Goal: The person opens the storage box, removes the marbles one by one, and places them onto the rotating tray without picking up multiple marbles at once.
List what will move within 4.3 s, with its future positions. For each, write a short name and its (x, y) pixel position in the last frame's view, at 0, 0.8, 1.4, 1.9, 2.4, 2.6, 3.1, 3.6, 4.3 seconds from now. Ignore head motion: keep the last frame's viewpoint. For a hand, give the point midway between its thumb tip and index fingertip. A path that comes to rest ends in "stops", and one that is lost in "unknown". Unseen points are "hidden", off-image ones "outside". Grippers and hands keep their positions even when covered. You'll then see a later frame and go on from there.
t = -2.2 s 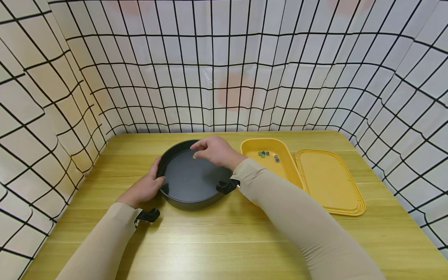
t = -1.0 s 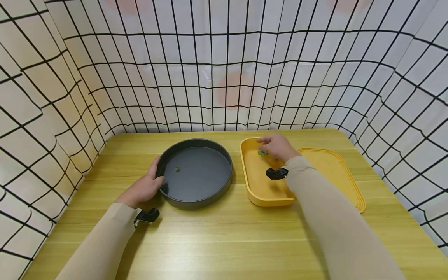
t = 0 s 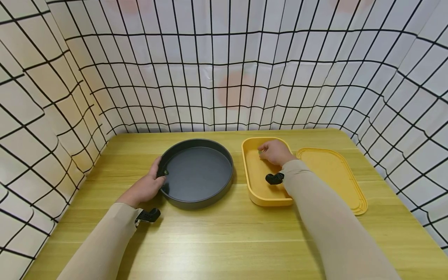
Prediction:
green glass marble: hidden (262, 155) (261, 154) (260, 154) (260, 154) (259, 154) (258, 149) (247, 139) (209, 146)
right hand: (266, 153) (266, 154) (266, 155) (266, 155) (266, 155) (265, 155) (264, 149) (252, 140) (218, 147)

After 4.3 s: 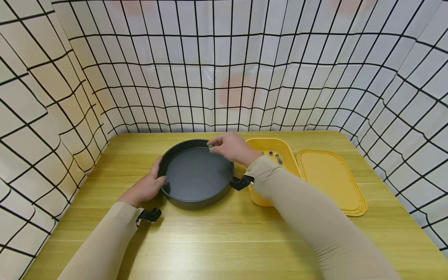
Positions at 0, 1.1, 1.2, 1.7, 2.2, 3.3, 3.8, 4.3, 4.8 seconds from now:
green glass marble: (210, 146) (191, 178) (191, 178) (191, 178) hidden hidden hidden hidden hidden
right hand: (218, 147) (205, 153) (208, 151) (238, 140) (267, 144) (269, 154) stops

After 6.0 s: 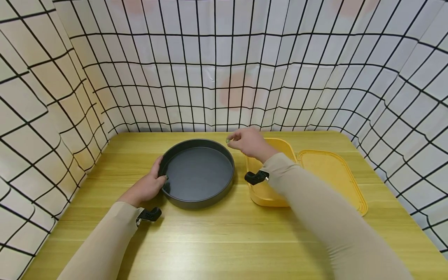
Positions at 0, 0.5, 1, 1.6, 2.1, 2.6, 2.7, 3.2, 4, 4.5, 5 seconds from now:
pale green glass marble: (228, 141) (199, 152) (183, 176) (183, 176) hidden hidden hidden hidden hidden hidden hidden
right hand: (236, 143) (208, 152) (212, 150) (255, 135) (295, 147) (297, 158) (298, 158) (298, 159) (303, 173) stops

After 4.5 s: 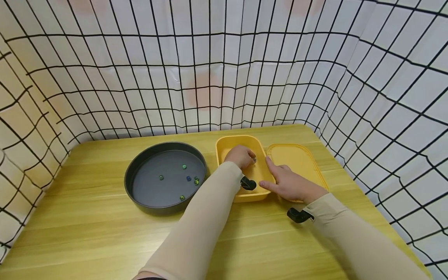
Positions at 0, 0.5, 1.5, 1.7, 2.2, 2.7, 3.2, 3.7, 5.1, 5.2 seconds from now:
blue glass marble: hidden hidden (247, 145) (235, 143) (191, 152) (178, 160) hidden hidden (150, 183) (150, 183)
left hand: (263, 159) (264, 164) (258, 148) (245, 143) (204, 152) (192, 159) (193, 158) (233, 147) (264, 162) (264, 162)

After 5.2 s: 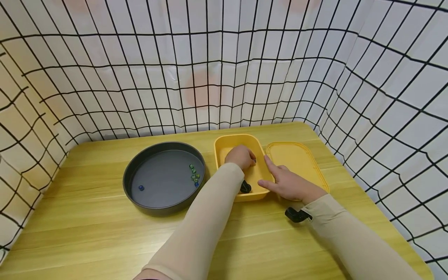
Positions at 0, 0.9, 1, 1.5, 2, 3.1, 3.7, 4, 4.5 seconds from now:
blue glass marble: hidden (254, 160) (254, 160) (257, 156) (240, 143) hidden hidden hidden hidden
left hand: (263, 161) (263, 162) (263, 162) (266, 157) (249, 144) (190, 159) (211, 147) (241, 139) (257, 150)

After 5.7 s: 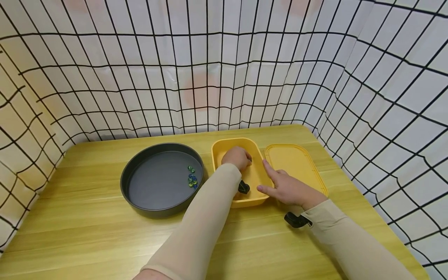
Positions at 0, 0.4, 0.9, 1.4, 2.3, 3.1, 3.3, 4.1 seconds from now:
blue glass marble: (249, 158) (250, 159) (253, 155) (230, 142) (178, 175) stops
left hand: (259, 160) (260, 161) (262, 156) (240, 144) (191, 155) (255, 143) (253, 149) (252, 158)

